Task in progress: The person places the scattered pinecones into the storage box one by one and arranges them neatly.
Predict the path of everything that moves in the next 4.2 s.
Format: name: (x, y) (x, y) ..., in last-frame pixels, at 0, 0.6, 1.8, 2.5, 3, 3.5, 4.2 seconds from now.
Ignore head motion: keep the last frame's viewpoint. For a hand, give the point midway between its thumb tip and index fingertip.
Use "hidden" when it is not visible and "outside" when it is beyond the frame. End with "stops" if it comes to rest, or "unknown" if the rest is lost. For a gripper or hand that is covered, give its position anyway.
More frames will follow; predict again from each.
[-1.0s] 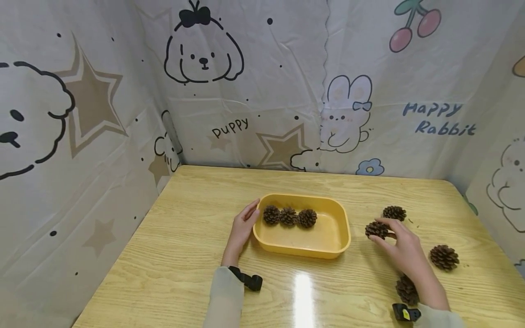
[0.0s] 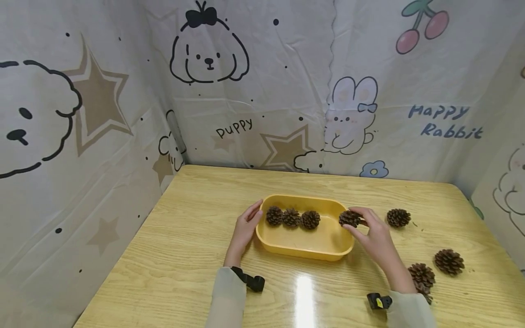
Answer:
small brown pinecone: (350, 220) (338, 219) (327, 220) stops
right hand: (345, 216) (332, 216) (321, 218) (319, 219) (318, 219) (326, 216) (371, 223)

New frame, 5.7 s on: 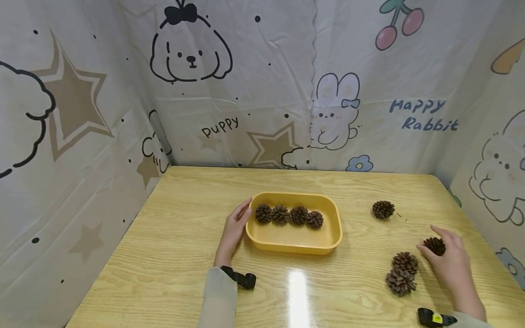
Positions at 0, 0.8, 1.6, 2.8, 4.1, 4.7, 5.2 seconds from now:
dark brown pinecone: (434, 247) (435, 248) (426, 236) (372, 223) (319, 221) (301, 222) (287, 223)
right hand: (420, 230) (426, 237) (417, 229) (364, 220) (313, 219) (295, 222) (281, 224)

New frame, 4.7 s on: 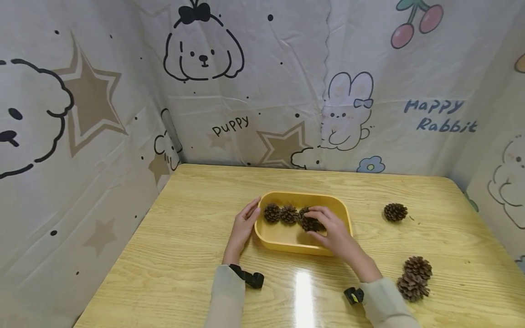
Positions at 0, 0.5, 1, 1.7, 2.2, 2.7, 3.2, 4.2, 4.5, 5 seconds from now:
dark brown pinecone: (311, 222) (297, 223) (282, 225) (274, 229) stops
right hand: (304, 222) (290, 224) (276, 226) (268, 229) (265, 230) (265, 229) (271, 227) (304, 226) (318, 226) (345, 229)

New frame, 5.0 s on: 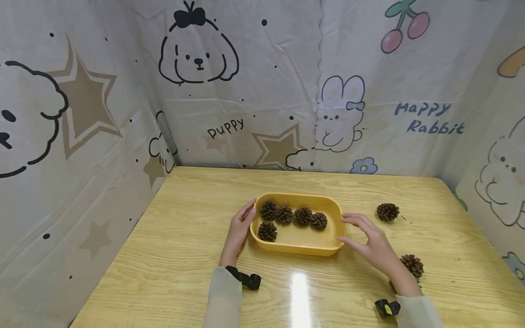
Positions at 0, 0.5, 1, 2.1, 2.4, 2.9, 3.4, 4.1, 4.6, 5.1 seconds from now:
reddish-brown pinecone: (412, 266) (412, 266) (412, 266) (410, 265) (411, 265) (413, 262) (408, 256) (386, 245) (367, 234) (343, 227)
right hand: (339, 229) (363, 232) (383, 234) (402, 254) (403, 255) (407, 252) (403, 246) (382, 238) (365, 228) (343, 222)

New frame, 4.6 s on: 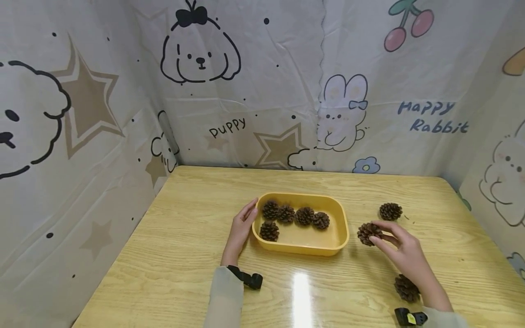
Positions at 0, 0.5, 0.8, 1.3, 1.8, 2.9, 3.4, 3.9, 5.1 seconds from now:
reddish-brown pinecone: (370, 234) (346, 227) (334, 227) (317, 226) (304, 227) (289, 232) (285, 234) stops
right hand: (368, 228) (345, 222) (333, 222) (314, 222) (300, 222) (282, 227) (280, 230) (282, 228) (323, 232)

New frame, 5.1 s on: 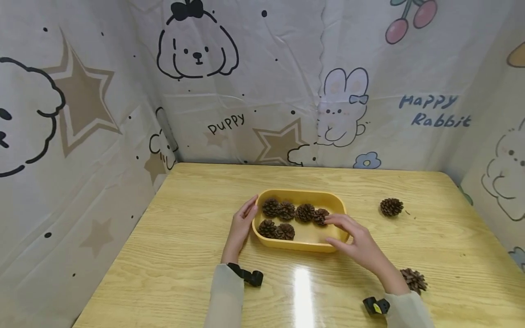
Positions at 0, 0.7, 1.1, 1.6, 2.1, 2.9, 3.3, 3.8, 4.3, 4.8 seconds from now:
large grayish-brown pinecone: (413, 282) (413, 282) (413, 282) (413, 282) (411, 281) (411, 277) (408, 267) (394, 254) (375, 241) (360, 234)
right hand: (322, 229) (363, 240) (387, 247) (406, 263) (405, 271) (405, 268) (405, 260) (392, 248) (375, 238) (360, 230)

